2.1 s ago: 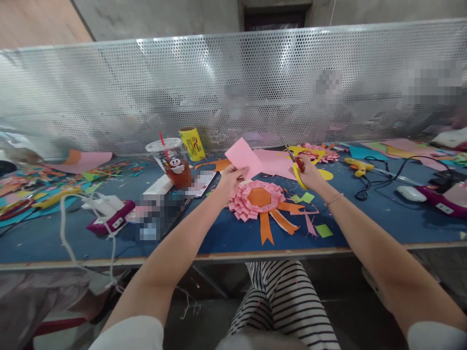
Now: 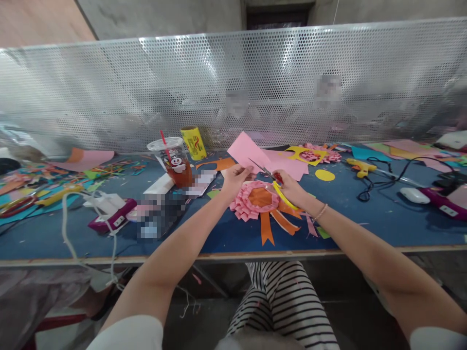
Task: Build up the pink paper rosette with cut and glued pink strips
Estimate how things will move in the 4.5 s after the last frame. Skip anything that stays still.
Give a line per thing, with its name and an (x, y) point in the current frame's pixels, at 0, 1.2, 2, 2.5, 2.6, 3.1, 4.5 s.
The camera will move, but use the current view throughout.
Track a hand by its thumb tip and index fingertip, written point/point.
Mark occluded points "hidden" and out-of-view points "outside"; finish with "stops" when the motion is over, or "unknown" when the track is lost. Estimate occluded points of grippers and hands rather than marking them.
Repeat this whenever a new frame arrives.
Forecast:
small pink paper piece: (247, 154) (248, 153) (248, 152) (255, 156) (255, 156) (258, 161) (262, 166)
left hand: (252, 167)/(252, 169) (253, 166)/(252, 170) (255, 167)/(253, 171) (261, 172)/(257, 177) (261, 172)/(258, 177) (265, 177)/(262, 180) (269, 183)/(264, 186)
right hand: (268, 188)/(272, 176) (269, 186)/(271, 179) (270, 185)/(272, 185) (270, 186)/(272, 187) (272, 187)/(273, 188) (271, 187)/(271, 185) (274, 189)/(277, 190)

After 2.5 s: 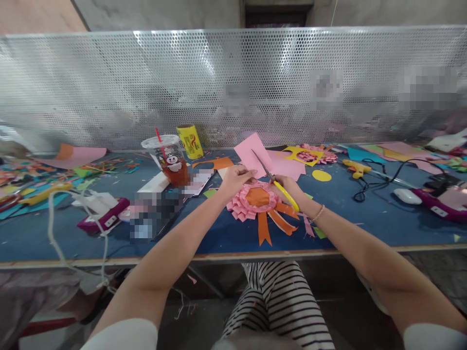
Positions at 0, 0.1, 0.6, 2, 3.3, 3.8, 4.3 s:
small pink paper piece: (252, 156) (253, 155) (255, 160) (259, 165) (264, 174) (243, 161) (247, 162)
left hand: (258, 172)/(255, 177) (259, 172)/(255, 176) (262, 176)/(259, 180) (266, 183)/(261, 186) (270, 194)/(265, 195) (254, 171)/(251, 172) (253, 172)/(250, 174)

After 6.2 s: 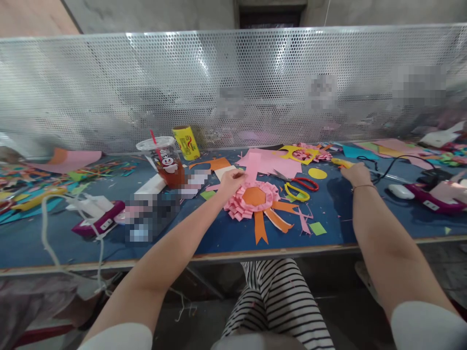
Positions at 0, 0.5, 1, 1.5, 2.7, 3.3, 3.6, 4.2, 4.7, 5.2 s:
small pink paper piece: (252, 168) (248, 163) (257, 176) (266, 180) (264, 178) (264, 177) (264, 176) (262, 172) stops
yellow hot glue gun: (355, 160) (359, 155) (339, 135) (300, 147) (300, 148) (300, 148) (300, 148) (321, 160) (339, 170) (339, 170)
left hand: (248, 176)/(247, 176) (244, 173)/(244, 173) (252, 181)/(252, 184) (259, 184)/(259, 186) (257, 182)/(257, 184) (257, 181)/(257, 182) (257, 180)/(257, 182) (254, 178)/(254, 179) stops

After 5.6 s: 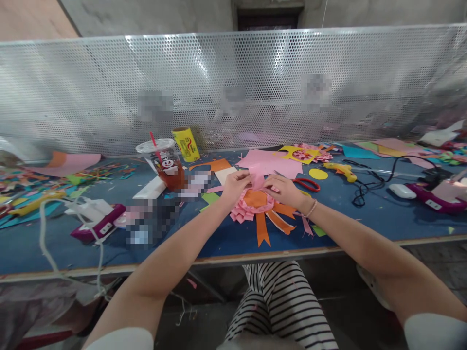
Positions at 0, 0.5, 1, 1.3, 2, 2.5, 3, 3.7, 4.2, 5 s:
small pink paper piece: (257, 176) (262, 178) (262, 179) (262, 179) (263, 178) (263, 181) (264, 179) (265, 178) stops
left hand: (256, 176)/(256, 176) (259, 180)/(262, 177) (259, 184)/(264, 180) (263, 180)/(260, 181) (263, 180)/(261, 182) (264, 184)/(263, 186) (262, 182)/(262, 182) (262, 180)/(260, 183) (255, 177)/(256, 175) unknown
right hand: (265, 190)/(263, 191) (265, 180)/(271, 180) (266, 179)/(271, 182) (266, 178)/(274, 182) (267, 179)/(268, 178) (266, 182)/(266, 179) (268, 179)/(268, 176) (270, 176)/(270, 175) (268, 177)/(272, 178) (270, 177)/(272, 179)

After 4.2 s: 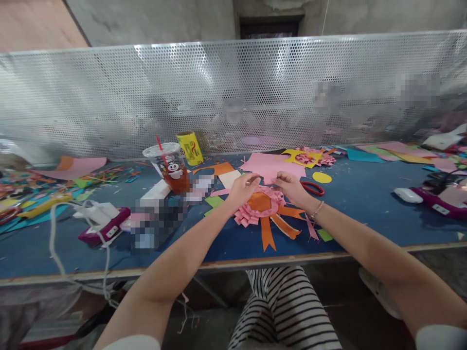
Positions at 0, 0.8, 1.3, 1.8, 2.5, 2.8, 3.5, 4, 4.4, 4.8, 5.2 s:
small pink paper piece: (269, 178) (271, 179) (273, 180) (271, 181) (298, 162) (309, 155) (305, 154) (300, 155) (290, 165) (287, 167) (281, 169)
pink paper rosette with orange ribbons: (260, 201) (260, 201) (260, 201) (260, 201) (271, 188) (278, 181) (270, 181) (265, 181) (259, 198) stops
right hand: (273, 181)/(277, 181) (275, 181)/(276, 182) (277, 182)/(278, 183) (275, 181)/(276, 183) (299, 165)/(297, 160) (312, 162)/(309, 158) (308, 158)/(305, 155) (303, 159)/(302, 156) (293, 167)/(294, 166) (291, 171)/(291, 169) (285, 172)/(287, 170)

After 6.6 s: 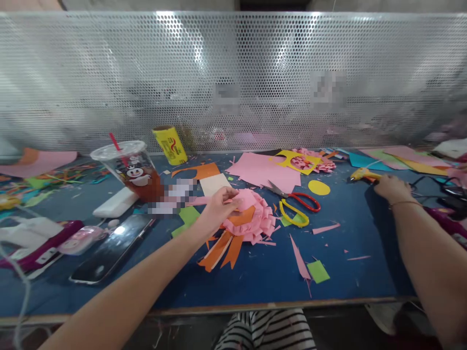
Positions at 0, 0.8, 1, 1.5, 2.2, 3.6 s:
small pink paper piece: (245, 199) (251, 207) (255, 210) (259, 213) (255, 209) (256, 210)
yellow hot glue gun: (366, 176) (337, 147) (326, 155) (295, 178) (294, 182) (296, 185)
left hand: (243, 200)/(238, 196) (250, 210)/(245, 200) (252, 212)/(246, 204) stops
right hand: (375, 184)/(379, 182) (339, 165)/(341, 163) unknown

